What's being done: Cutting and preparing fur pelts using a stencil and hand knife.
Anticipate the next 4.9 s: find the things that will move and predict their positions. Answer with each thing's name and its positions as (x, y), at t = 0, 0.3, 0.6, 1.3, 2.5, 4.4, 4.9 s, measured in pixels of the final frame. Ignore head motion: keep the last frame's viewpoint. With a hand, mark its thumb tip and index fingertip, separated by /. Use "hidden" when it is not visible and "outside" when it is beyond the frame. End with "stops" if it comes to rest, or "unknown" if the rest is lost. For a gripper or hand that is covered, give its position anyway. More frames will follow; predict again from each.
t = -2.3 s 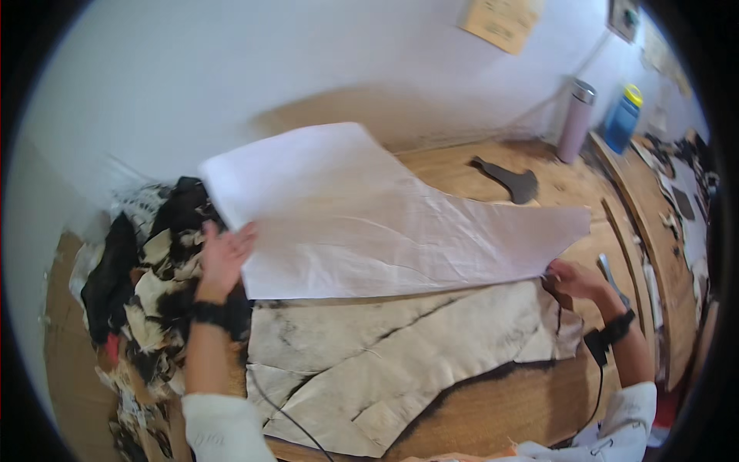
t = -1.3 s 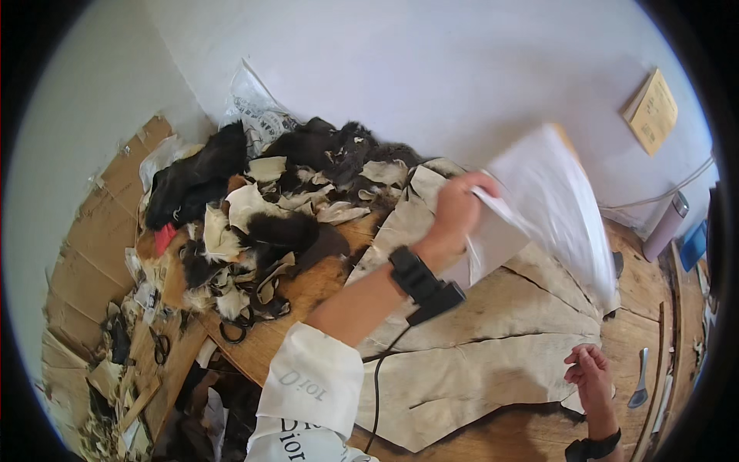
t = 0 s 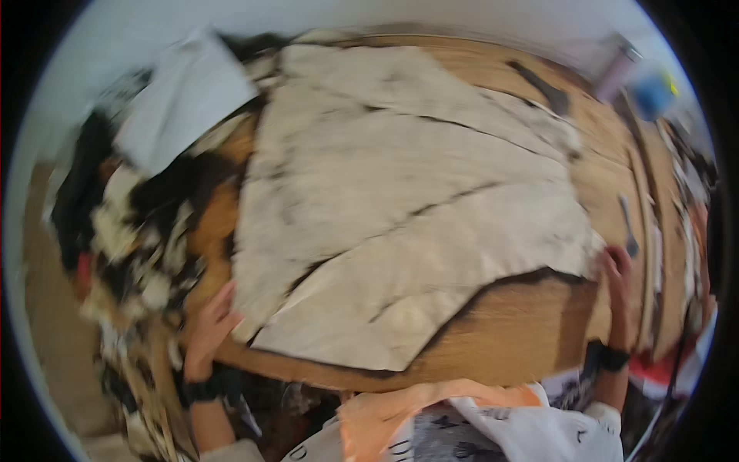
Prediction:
stitched fur panel: (393, 196) (448, 189) (454, 191) (406, 114) (387, 142) (179, 94) (179, 94)
whole black pelt with cream underside: (78, 185) (78, 185) (78, 185) (78, 185) (78, 185) (78, 185) (63, 186)
left hand: (241, 316)/(232, 282) (233, 329)/(231, 299) (167, 296)/(191, 280) (281, 52)/(280, 60) (323, 147)/(326, 154) (94, 167)/(90, 169) (21, 195)/(31, 174)
right hand: (605, 256)/(604, 253) (599, 266)/(598, 250) (580, 278)/(581, 259) (569, 133)/(567, 132) (474, 46)/(483, 37) (396, 155)/(390, 153) (401, 179)/(395, 170)

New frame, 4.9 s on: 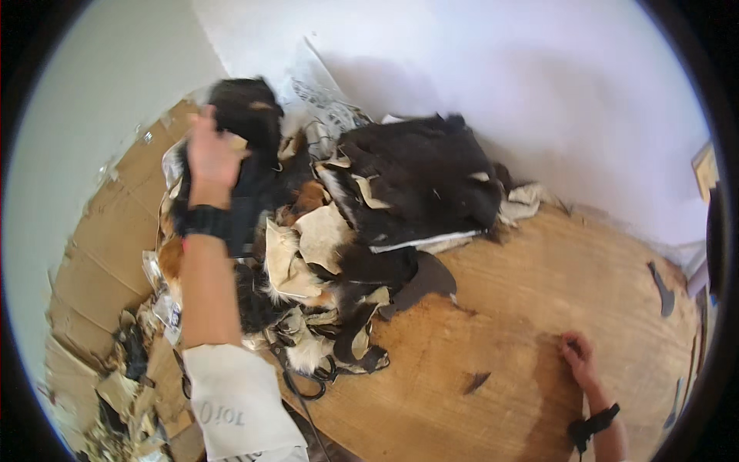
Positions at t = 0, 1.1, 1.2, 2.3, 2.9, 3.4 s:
whole black pelt with cream underside: (240, 156) (663, 271) (657, 264) (615, 321) (603, 331) (591, 317)
right hand: (565, 348)/(563, 340) (617, 375)/(648, 331) (622, 368)/(643, 329) unknown

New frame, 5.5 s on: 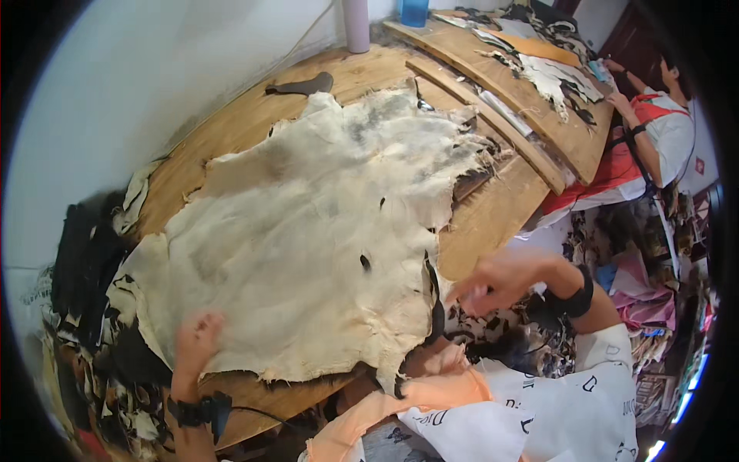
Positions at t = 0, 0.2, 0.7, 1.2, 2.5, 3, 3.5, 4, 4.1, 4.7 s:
whole black pelt with cream underside: (318, 237) (306, 239) (299, 260) (293, 241) (295, 242) (303, 235) (295, 264) (318, 238) (318, 238) (301, 247)
silver hand knife: (451, 119) (451, 119) (451, 119) (451, 119) (451, 119) (451, 119) (451, 119) (450, 98) stops
left hand: (239, 340)/(242, 333) (203, 294)/(190, 280) (221, 319)/(200, 298) (221, 323)/(201, 303) (218, 321)/(197, 298) (202, 310)/(185, 288) (182, 345)/(166, 324) (181, 238)/(179, 238) (214, 179)/(210, 182) (245, 171)/(231, 170)
right hand: (477, 314)/(458, 310) (417, 193)/(404, 189) (292, 147)/(286, 138) (303, 95)/(299, 87) (315, 155)/(303, 139) (338, 174)/(330, 148) (352, 188)/(345, 157) (453, 122)/(450, 117) (428, 125)/(422, 113) (356, 229)/(331, 204)

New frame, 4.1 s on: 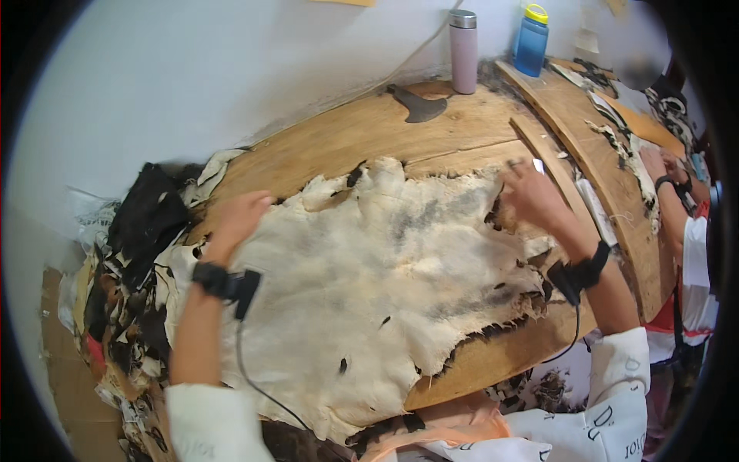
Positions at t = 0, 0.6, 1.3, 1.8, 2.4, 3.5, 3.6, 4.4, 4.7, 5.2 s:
whole black pelt with cream underside: (352, 289) (341, 284) (356, 279) (350, 286) (318, 297) (279, 285) stops
left hand: (269, 201)/(268, 199) (309, 192)/(298, 184) (346, 163)/(336, 171) (316, 160)/(314, 169) (241, 314)/(226, 296) (146, 349)/(150, 343) (160, 364)/(165, 360) (140, 365)/(141, 359) (91, 350)/(91, 348) (85, 318)/(81, 315)
right hand: (503, 201)/(502, 184) (388, 295)/(374, 262) (385, 294)/(372, 260) (389, 299)/(375, 262) (418, 273)/(407, 239) (416, 223)/(412, 194) (371, 259)/(360, 228) (367, 283)/(358, 243) (405, 262)/(382, 240) (444, 264)/(422, 243)

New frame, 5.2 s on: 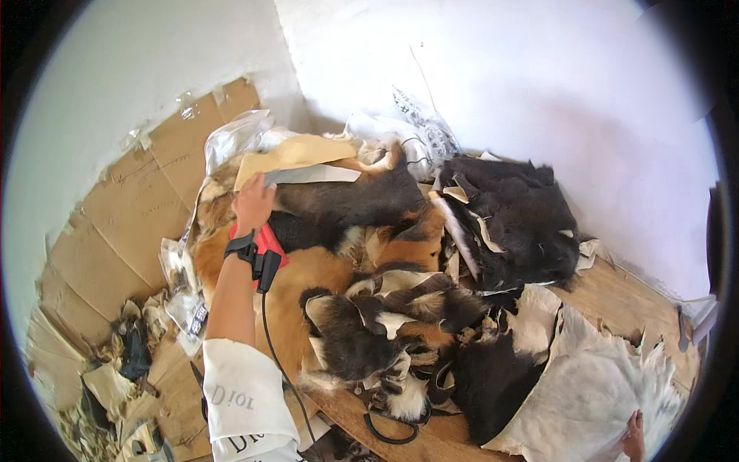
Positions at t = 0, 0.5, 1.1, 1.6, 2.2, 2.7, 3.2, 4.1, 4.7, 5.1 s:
white and tan pattern stencil: (298, 158) (525, 156) (622, 426) hidden (644, 421) (618, 422) (613, 424) (614, 430) (621, 425) (621, 427)
left hand: (274, 187)/(266, 176) (531, 191)/(533, 149) outside (584, 454)/(599, 434) (606, 420)/(594, 408) (599, 410)/(602, 397) (615, 407)/(619, 390) (611, 394)/(619, 367) (618, 384)/(628, 363) (616, 407)/(622, 379)

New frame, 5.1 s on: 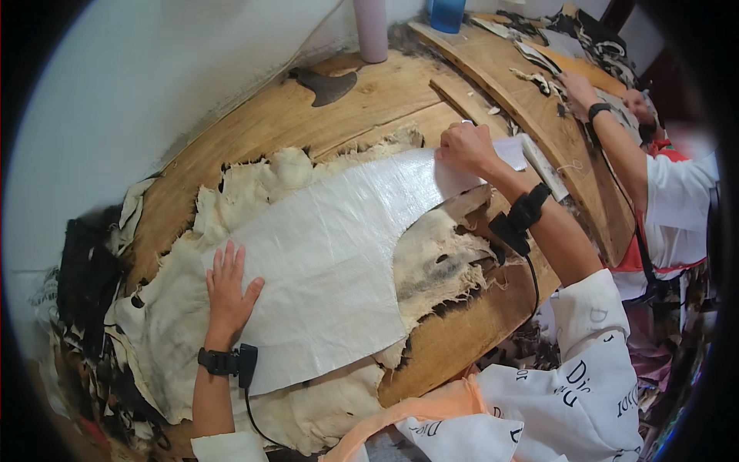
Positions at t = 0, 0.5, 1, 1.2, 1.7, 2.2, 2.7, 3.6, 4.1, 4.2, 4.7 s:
white and tan pattern stencil: (329, 266) (326, 259) (326, 292) (326, 292) (326, 292) (326, 292) (326, 292) (326, 292) (326, 292) (326, 292) (305, 281)
dark axe-shaped iron blade: (327, 85) (327, 85) (323, 85) (335, 89) (309, 203) (298, 268) (298, 268) (298, 268) (282, 237) (281, 271) (285, 285)
left hand: (261, 280)/(240, 249) (265, 279)/(247, 250) (269, 288)/(251, 255) (274, 283)/(255, 252) (256, 275)/(241, 249) (251, 272)/(236, 246) (250, 276)/(234, 250) (247, 277)/(233, 255) (231, 258)/(223, 236) (230, 261)/(221, 240) (274, 369)/(272, 348)
right hand: (441, 153)/(449, 149) (439, 144)/(445, 134) (324, 96)/(340, 77) (322, 92)/(337, 73) (320, 216)/(281, 191) (270, 184)/(265, 163) (262, 226)/(260, 221) (266, 180)/(254, 166) (282, 244)/(266, 225) (282, 276)/(262, 257) (356, 355)/(339, 363)

